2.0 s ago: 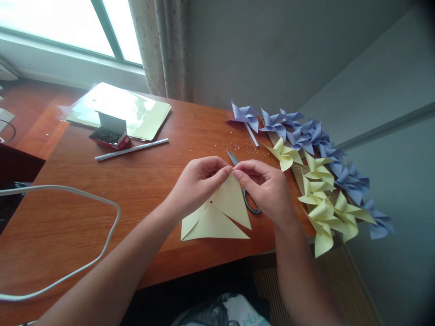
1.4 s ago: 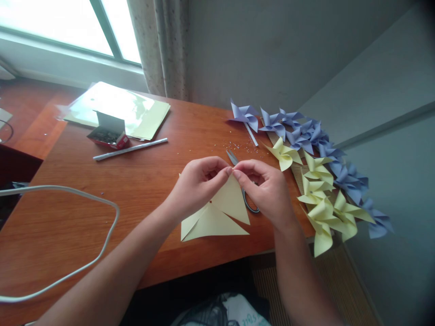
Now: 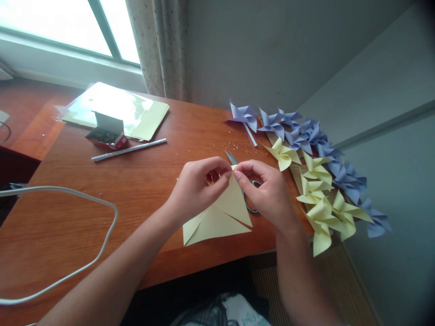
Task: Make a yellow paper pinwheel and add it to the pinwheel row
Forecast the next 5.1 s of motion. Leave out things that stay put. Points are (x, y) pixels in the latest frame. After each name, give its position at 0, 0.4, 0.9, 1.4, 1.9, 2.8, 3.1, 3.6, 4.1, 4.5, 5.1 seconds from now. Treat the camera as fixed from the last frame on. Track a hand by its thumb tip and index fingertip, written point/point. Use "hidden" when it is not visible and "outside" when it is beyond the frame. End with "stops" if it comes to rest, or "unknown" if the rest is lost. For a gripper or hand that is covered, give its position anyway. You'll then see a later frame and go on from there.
yellow paper square with diagonal cuts: (215, 211) (215, 210) (211, 209) (217, 208) (217, 208) (217, 204) (218, 204) (222, 205) (220, 206) stops
black-handled scissors: (246, 189) (246, 189) (246, 189) (246, 189) (246, 189) (246, 189) (246, 189) (246, 189) (246, 189) (246, 181) (256, 174)
left hand: (229, 175)/(232, 179) (230, 175)/(231, 180) (227, 172)/(228, 177) (228, 170)/(228, 172) (228, 172)/(228, 174) (227, 168)/(229, 170) (229, 169)/(230, 170) (233, 172)/(235, 173) stops
right hand: (236, 173)/(233, 175) (237, 174)/(233, 175) (236, 174)/(229, 176) (234, 171)/(231, 173) (235, 172)/(229, 174) (233, 172)/(225, 167) (235, 173)/(227, 167) (236, 168)/(233, 169) (236, 169)/(232, 170) (253, 191)/(253, 184) (258, 191)/(259, 175)

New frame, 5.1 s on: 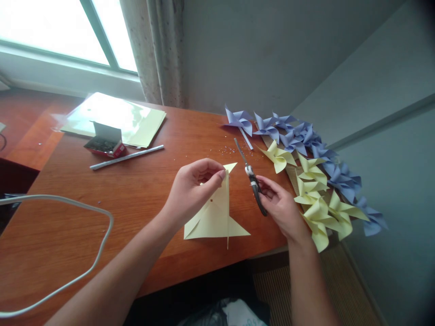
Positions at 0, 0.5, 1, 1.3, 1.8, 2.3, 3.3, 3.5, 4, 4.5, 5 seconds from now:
black-handled scissors: (251, 177) (249, 184) (248, 186) (249, 187) (249, 187) (248, 188) (248, 187) (250, 183) (256, 172) (249, 184) (247, 185)
left hand: (230, 175)/(228, 178) (232, 177)/(229, 178) (230, 181)/(233, 180) (229, 182)/(233, 179) (229, 182)/(233, 179) (229, 182)/(233, 179) (231, 181)/(236, 180) (232, 181)/(233, 181) (231, 176)/(228, 174) (230, 177)/(224, 180) (232, 176)/(228, 178)
right hand: (255, 193)/(255, 178) (244, 205)/(249, 176) (251, 200)/(250, 175) (254, 202)/(251, 176) (256, 203)/(252, 175) (253, 203)/(251, 176) (251, 203)/(251, 178) (248, 200)/(252, 176) (255, 180)/(249, 178) (254, 196)/(257, 183) (255, 196)/(255, 185)

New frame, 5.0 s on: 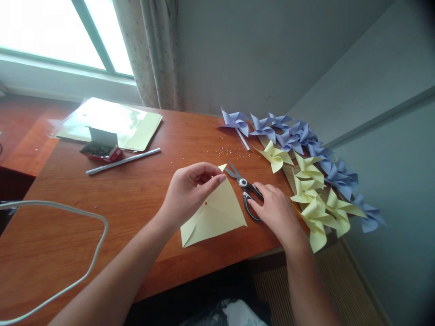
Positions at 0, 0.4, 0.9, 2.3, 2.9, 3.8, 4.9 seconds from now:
yellow paper square with diagonal cuts: (211, 210) (211, 211) (214, 213) (227, 185) (236, 187) (212, 194) (209, 220)
black-handled scissors: (245, 186) (231, 170) stops
left hand: (228, 178)/(224, 180) (230, 184)/(224, 185) (231, 183)/(229, 184) (201, 158)/(201, 164) (215, 166)/(219, 164) (206, 161)/(202, 161) (228, 182)/(229, 187)
right hand: (253, 196)/(253, 185) (230, 189)/(227, 184) (231, 185)/(230, 185) (262, 174)/(263, 174) (270, 180)/(262, 176) (246, 188)/(246, 192) (233, 183)/(227, 182)

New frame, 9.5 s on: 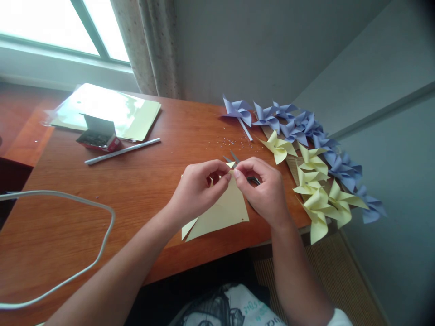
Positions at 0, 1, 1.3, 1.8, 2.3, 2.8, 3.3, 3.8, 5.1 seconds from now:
left hand: (231, 177)/(231, 182) (231, 176)/(233, 180) (229, 174)/(230, 178) (226, 175)/(230, 178) (227, 173)/(228, 178) (227, 173)/(228, 177) (224, 171)/(227, 175) (224, 174)/(227, 174) (223, 170)/(227, 172)
right hand: (237, 173)/(234, 177) (236, 174)/(234, 177) (236, 174)/(234, 178) (237, 173)/(234, 178) (237, 172)/(234, 176) (235, 172)/(232, 176) (234, 172)/(230, 174) (235, 170)/(227, 170) (232, 172)/(224, 167)

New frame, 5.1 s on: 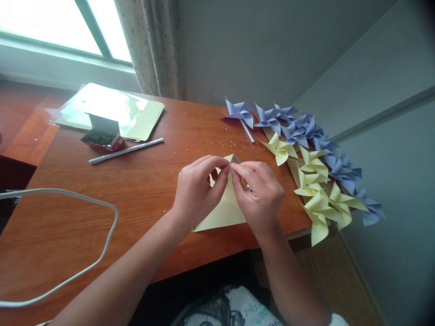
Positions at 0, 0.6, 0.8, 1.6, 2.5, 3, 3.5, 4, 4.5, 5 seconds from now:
black-handled scissors: (248, 187) (248, 187) (248, 187) (248, 187) (250, 179) (260, 175) (248, 179) (251, 179) stops
right hand: (236, 172)/(228, 168) (236, 175)/(225, 165) (236, 175)/(226, 164) (235, 170)/(235, 171) (256, 189)/(257, 175) (264, 190)/(268, 172) (247, 196)/(253, 168) (256, 192)/(259, 166) stops

